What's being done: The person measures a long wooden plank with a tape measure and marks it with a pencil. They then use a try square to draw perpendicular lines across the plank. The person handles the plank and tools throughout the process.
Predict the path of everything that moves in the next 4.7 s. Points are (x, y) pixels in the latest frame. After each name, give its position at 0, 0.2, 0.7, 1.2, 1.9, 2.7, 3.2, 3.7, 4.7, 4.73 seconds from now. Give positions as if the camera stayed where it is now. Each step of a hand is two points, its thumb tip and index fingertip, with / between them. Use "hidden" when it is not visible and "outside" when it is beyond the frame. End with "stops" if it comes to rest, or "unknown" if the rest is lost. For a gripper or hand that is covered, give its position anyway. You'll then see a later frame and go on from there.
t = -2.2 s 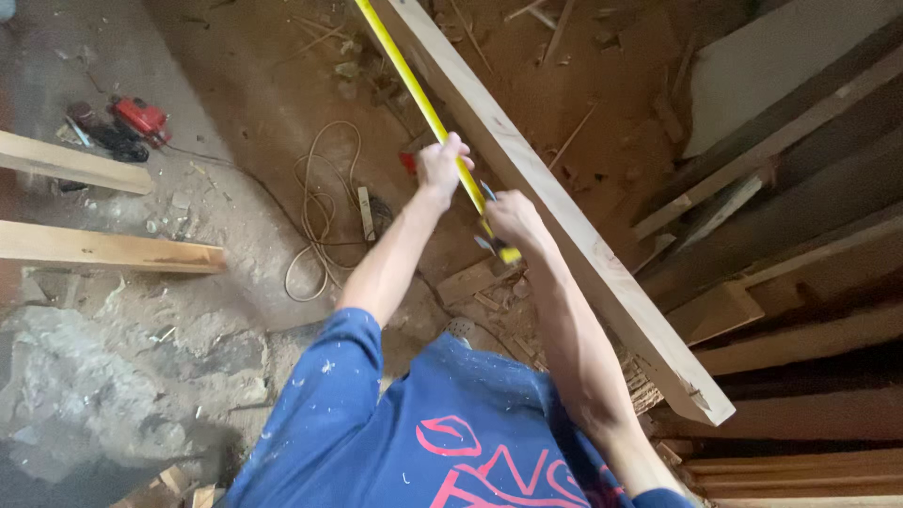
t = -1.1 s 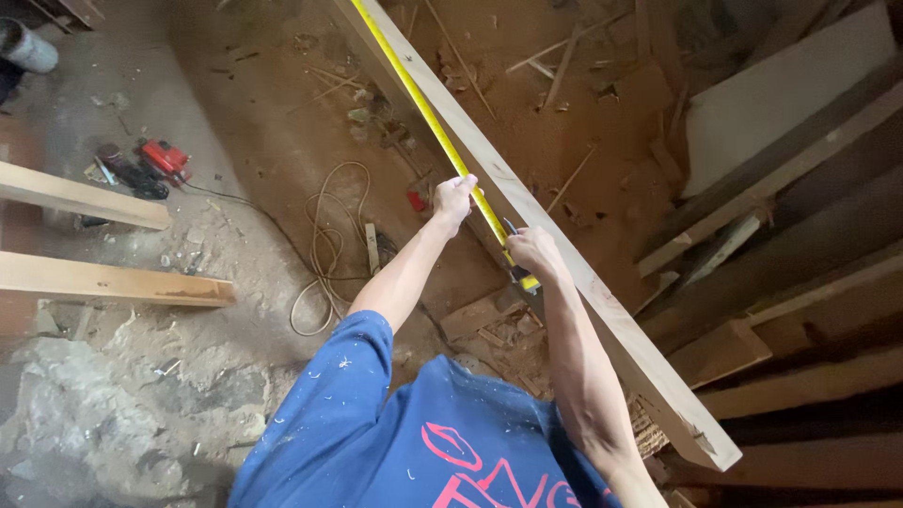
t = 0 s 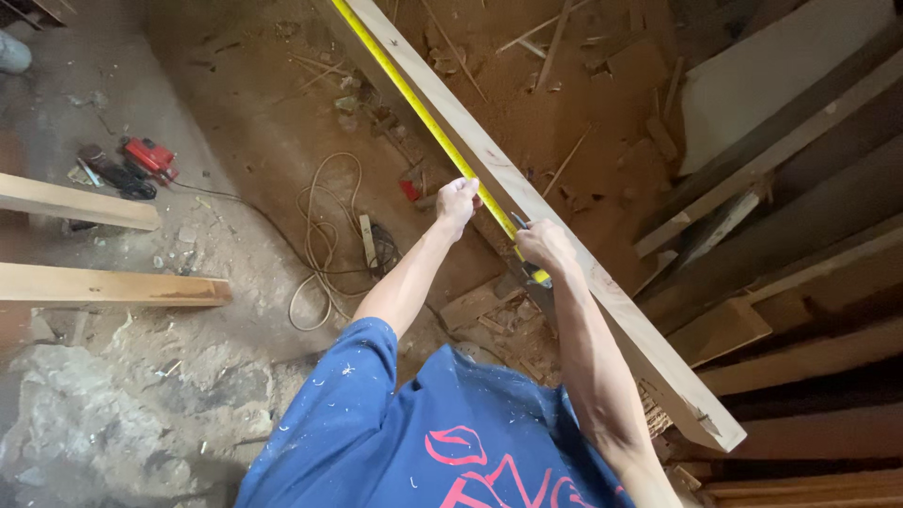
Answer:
yellow and black tape measure: (535, 270) (549, 273) (755, 451) (772, 481) (761, 462) (776, 487) (763, 475) stops
dark pencil: (518, 222) (541, 230) (708, 396) (748, 448) (746, 444) (743, 439) (733, 433) (736, 438) (733, 431) (732, 431)
left hand: (474, 180)/(480, 188) (486, 190)/(490, 191) (652, 317)/(650, 303) (697, 374)/(697, 368) stops
right hand: (521, 238)/(519, 240) (544, 239)/(548, 242) (718, 411)/(721, 410) (756, 461)/(765, 453) (815, 462)/(796, 460) (743, 430)/(780, 422) (714, 412)/(717, 405) (711, 404)/(712, 401) stops

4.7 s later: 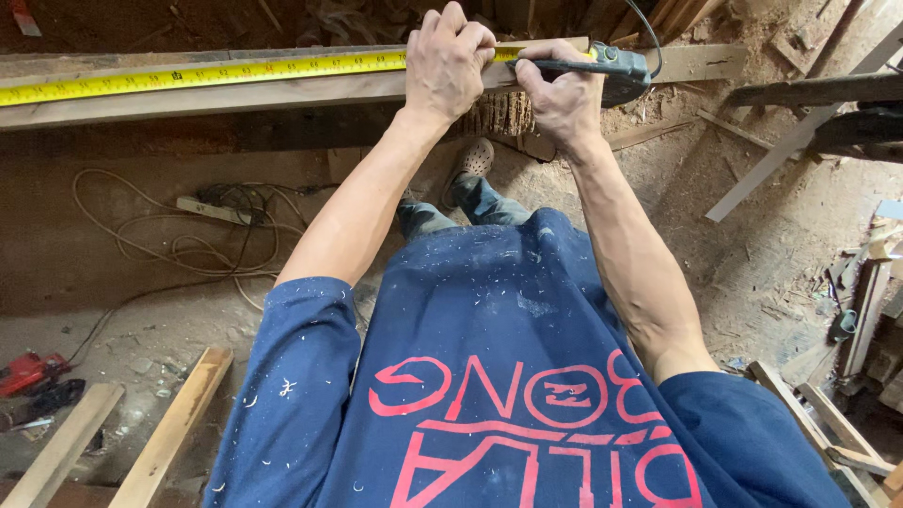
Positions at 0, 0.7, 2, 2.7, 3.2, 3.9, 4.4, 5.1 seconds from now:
yellow and black tape measure: (621, 72) (620, 71) (601, 69) (511, 134) (493, 188) (423, 206) (360, 203) (288, 181)
dark pencil: (564, 65) (559, 63) (606, 83) (513, 118) (462, 141) (387, 175) (329, 159) (220, 141)
left hand: (490, 45)/(484, 46) (491, 45)/(483, 43) (490, 48)/(484, 48) (258, 132)/(188, 162) (338, 170)/(316, 194) (140, 222)/(152, 202) (102, 173)/(138, 154) (72, 128)/(113, 121)
right hand: (523, 62)/(524, 57) (516, 60)/(514, 53) (570, 66)/(611, 36) (494, 140)/(501, 124) (454, 184)/(478, 171) (374, 194)/(385, 184) (309, 193)/(328, 195) (220, 178)/(243, 186)

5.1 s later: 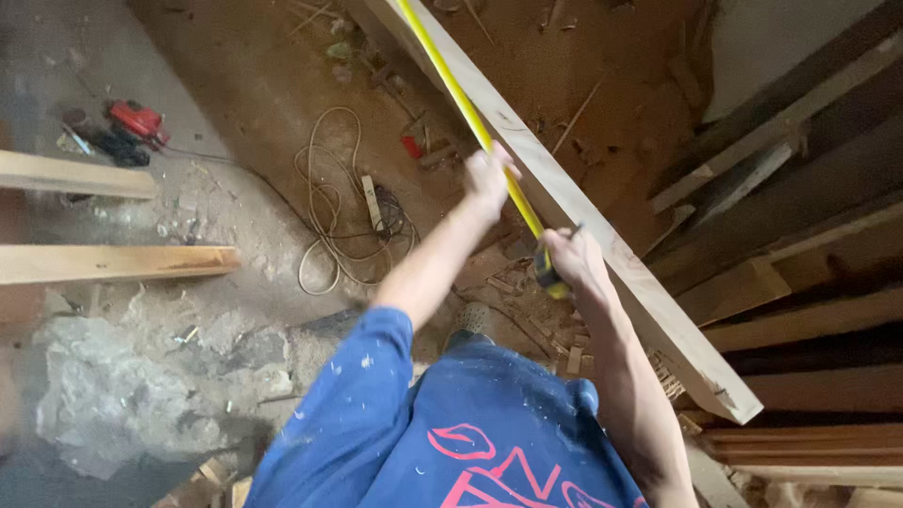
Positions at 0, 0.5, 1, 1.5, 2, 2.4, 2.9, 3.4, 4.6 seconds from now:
yellow and black tape measure: (550, 274) (538, 269) (542, 285) (502, 221) (493, 210) (491, 199) (491, 195) (503, 206) (733, 409)
dark pencil: (574, 233) (558, 227) (560, 248) (519, 178) (510, 166) (509, 155) (509, 150) (523, 161) (733, 402)
left hand: (498, 146)/(509, 161) (478, 157)/(490, 167) (421, 84)/(431, 98) (442, 116)/(449, 121) (441, 115)/(442, 108) (446, 112)/(444, 103) (448, 108)/(445, 101) (461, 119)/(460, 111) (567, 271)/(566, 256)
right hand: (548, 241)/(546, 254) (526, 237)/(529, 253) (525, 250)/(525, 262) (487, 190)/(491, 206) (478, 181)/(483, 196) (476, 169)/(483, 185) (476, 166)/(483, 181) (494, 173)/(498, 189) (741, 394)/(742, 412)

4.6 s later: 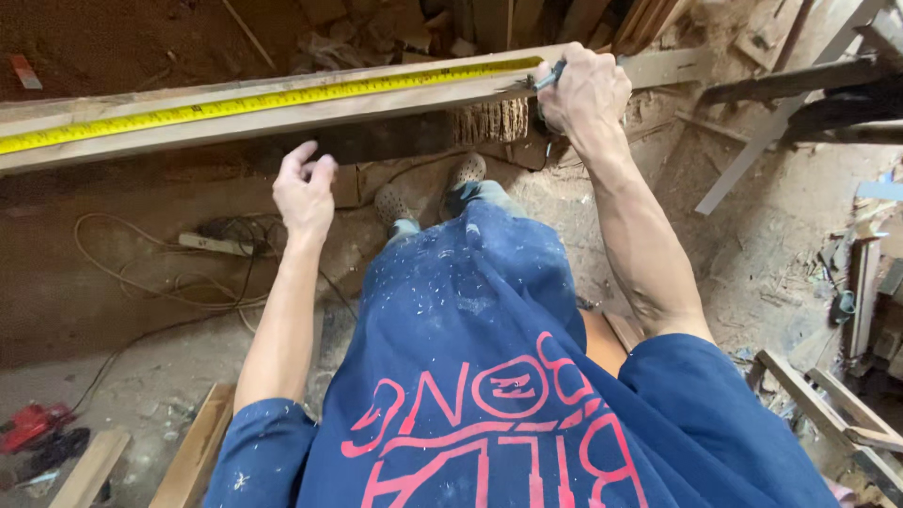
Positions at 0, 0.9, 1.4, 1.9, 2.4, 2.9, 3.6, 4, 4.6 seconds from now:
yellow and black tape measure: (556, 82) (493, 194) (294, 325) (311, 289) (375, 342) (190, 374) (107, 251) (87, 222) (87, 222)
dark pencil: (550, 76) (513, 144) (429, 204) (406, 218) (422, 232) (312, 220) (248, 185) (212, 194) (162, 207)
red-handled try square: (160, 177) (160, 177) (160, 177) (160, 177) (160, 177) (160, 177) (160, 177) (160, 177) (134, 180)
left hand: (327, 159)/(313, 145) (284, 178)/(309, 147) (124, 258)/(146, 235) (213, 229)/(236, 226) (274, 239)/(289, 242) (234, 309)/(259, 294) (171, 279)/(182, 273) (165, 228)/(171, 221) (226, 261)/(239, 259)
right hand: (548, 63)/(565, 73) (473, 156)/(476, 156) (404, 224)/(411, 221) (382, 230)/(399, 217) (400, 256)/(408, 254) (286, 244)/(303, 247) (242, 184)/(234, 165) (168, 189)/(157, 169) (156, 214)/(149, 195)

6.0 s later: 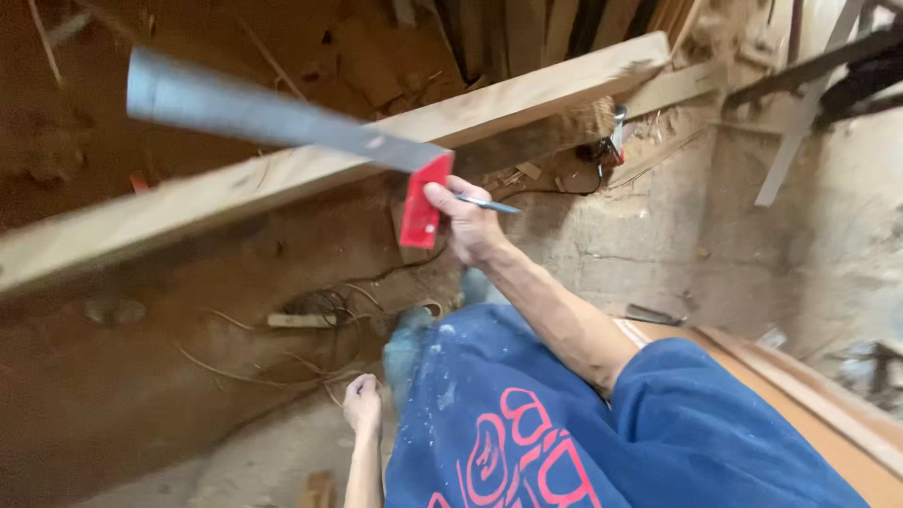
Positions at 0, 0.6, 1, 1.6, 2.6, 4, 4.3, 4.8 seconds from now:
dark pencil: (485, 203) (611, 160) (617, 159) (615, 127) (678, 91) (651, 57) (655, 87) (663, 106)
red-handled try square: (346, 141) (525, 97) (543, 79) (554, 75) (563, 89) (567, 93) stops
left hand: (371, 374)/(367, 374) (534, 195)/(524, 192) (559, 116)/(553, 101) (545, 138)/(578, 82) (555, 134)/(582, 87) stops
right hand: (435, 189)/(427, 184) (578, 144)/(576, 147) (590, 135)/(588, 129) (593, 96)/(568, 102) (659, 75)/(654, 68) (635, 41)/(634, 35) (634, 72)/(628, 71) (644, 92)/(638, 92)

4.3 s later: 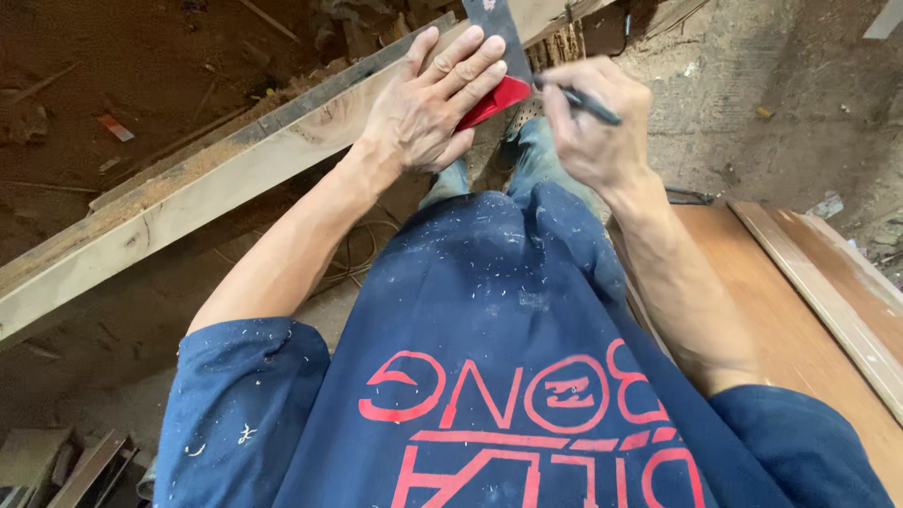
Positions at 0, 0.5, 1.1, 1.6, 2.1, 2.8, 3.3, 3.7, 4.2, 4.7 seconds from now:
dark pencil: (580, 100) (598, 116) (623, 108) (586, 62) (593, 65) (672, 77) (737, 73) (699, 80) (705, 54) (767, 67)
red-handled try square: (501, 45) (503, 50) (509, 39) (506, 35) (505, 32) (595, 26) outside (634, 3) outside outside
long wooden plank: (261, 169) (261, 169) (261, 169) (261, 169) (261, 169) (268, 171) (309, 182) (307, 151) (313, 160) (349, 148)
left hand: (471, 133)/(500, 62) (471, 137)/(500, 64) (479, 129)/(509, 58) (480, 131)/(510, 58) (482, 127)/(513, 54) (425, 122)/(355, 51) (480, 125)/(416, 45) (461, 122)/(446, 17) (487, 128)/(460, 20) (559, 91)/outside
right hand: (550, 76)/(543, 72) (571, 95)/(567, 89) (602, 82)/(600, 69) (568, 44)/(561, 32) (571, 33)/(564, 26) (598, 68)/(629, 98) (687, 47)/(694, 82) (665, 50)/(670, 79) (664, 37)/(670, 66) (717, 28)/(727, 64)

